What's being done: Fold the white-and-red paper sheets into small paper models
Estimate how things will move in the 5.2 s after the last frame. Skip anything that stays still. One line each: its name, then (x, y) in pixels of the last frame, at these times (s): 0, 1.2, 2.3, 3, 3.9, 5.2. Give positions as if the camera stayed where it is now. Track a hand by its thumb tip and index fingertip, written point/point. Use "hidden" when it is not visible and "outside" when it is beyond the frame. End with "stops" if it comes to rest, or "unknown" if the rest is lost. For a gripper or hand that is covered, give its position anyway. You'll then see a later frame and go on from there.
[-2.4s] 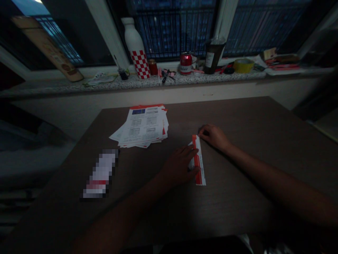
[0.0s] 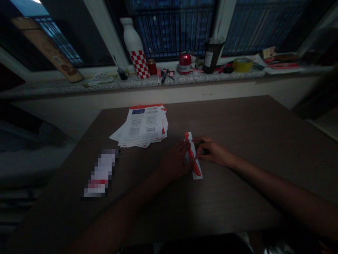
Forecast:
right hand: (197, 157)/(198, 156) (202, 178)/(203, 176) (206, 185)/(195, 177) (205, 162)/(199, 160) (194, 149)/(195, 147) (202, 177)/(203, 172)

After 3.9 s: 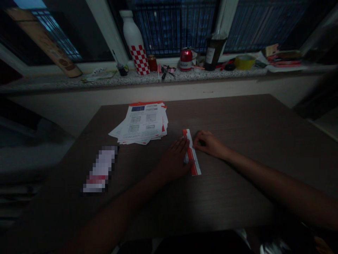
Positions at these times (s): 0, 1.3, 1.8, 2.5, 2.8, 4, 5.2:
folded white-and-red paper: (191, 153) (190, 152) (191, 153) (191, 146) (192, 148) (194, 142) (187, 148)
right hand: (194, 147)/(194, 145) (201, 174)/(203, 170) (202, 152)/(195, 144) (205, 156)/(198, 149) (202, 158)/(197, 152) (203, 155)/(195, 147) (197, 153)/(192, 149)

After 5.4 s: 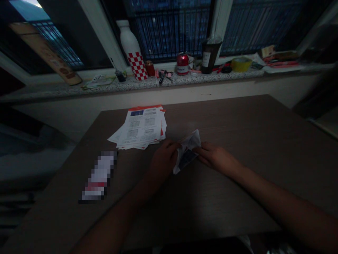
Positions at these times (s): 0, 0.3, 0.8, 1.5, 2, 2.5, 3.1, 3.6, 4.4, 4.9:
folded white-and-red paper: (186, 152) (187, 152) (188, 151) (189, 154) (191, 154) (192, 156) (193, 157) (191, 157) (193, 160) (193, 160)
left hand: (175, 150)/(182, 148) (173, 151)/(180, 148) (173, 149)/(178, 148) (180, 160)/(187, 155) (177, 158)/(185, 153) (178, 153)/(179, 150) (179, 155)/(186, 148) (175, 159)/(186, 153) (187, 161)/(190, 149) (187, 161)/(192, 146)
right hand: (197, 157)/(192, 153) (200, 154)/(195, 151) (203, 152)/(197, 149) (202, 153)/(193, 151) (203, 152)/(195, 149) (205, 154)/(197, 151) (205, 151)/(198, 145) (206, 155)/(195, 153) (201, 157)/(193, 154) (199, 158)/(191, 152)

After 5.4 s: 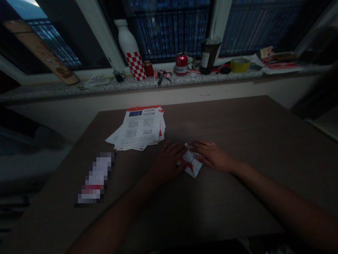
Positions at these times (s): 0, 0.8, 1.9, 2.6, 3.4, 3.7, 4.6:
left hand: (186, 163)/(189, 149) (183, 161)/(185, 148) (186, 164)/(184, 155) (184, 156)/(183, 155) (182, 154)/(183, 153) stops
right hand: (196, 158)/(188, 151) (198, 162)/(189, 153) (199, 149)/(196, 145) (194, 151)/(191, 145) (191, 155)/(185, 147) (192, 156)/(183, 149) (193, 157)/(184, 150)

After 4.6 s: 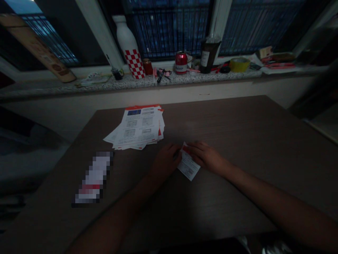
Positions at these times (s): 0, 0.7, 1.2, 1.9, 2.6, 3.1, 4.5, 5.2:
folded white-and-red paper: (188, 162) (191, 158) (188, 158) (189, 158) (190, 158) (189, 159) (188, 146) (187, 148)
left hand: (181, 152)/(183, 150) (186, 165)/(188, 151) (172, 150)/(172, 147) (174, 148)/(173, 148) (176, 149)/(173, 149) (176, 148)/(173, 146) (172, 150)/(176, 150) (177, 159)/(182, 153)
right hand: (192, 156)/(183, 149) (196, 155)/(189, 149) (198, 155)/(190, 148) (198, 152)/(192, 143) (198, 146)/(199, 146) (198, 147)/(198, 147) (203, 148)/(203, 147) (197, 156)/(194, 155)

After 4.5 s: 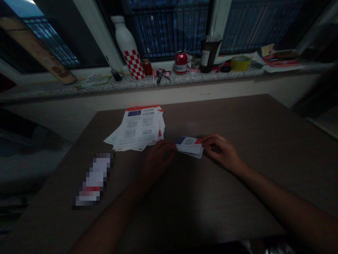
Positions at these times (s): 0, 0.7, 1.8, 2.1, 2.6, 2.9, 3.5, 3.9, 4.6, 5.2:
folded white-and-red paper: (189, 147) (188, 149) (188, 152) (187, 153) (188, 152) (188, 152) (187, 148) (192, 155) stops
left hand: (173, 152)/(176, 151) (178, 160)/(183, 154) (179, 163)/(183, 160) (179, 162)/(184, 159) (180, 162)/(183, 159) (180, 162)/(185, 157) (183, 167)/(190, 156) (189, 166)/(194, 156) (189, 167)/(190, 149) (188, 164)/(190, 149)
right hand: (204, 149)/(204, 148) (198, 157)/(195, 156) (199, 168)/(189, 162) (198, 168)/(189, 164) (197, 168)/(189, 164) (200, 159)/(191, 152) (199, 160)/(191, 152) (199, 155)/(191, 147) (195, 157)/(191, 141) (197, 152)/(193, 137)

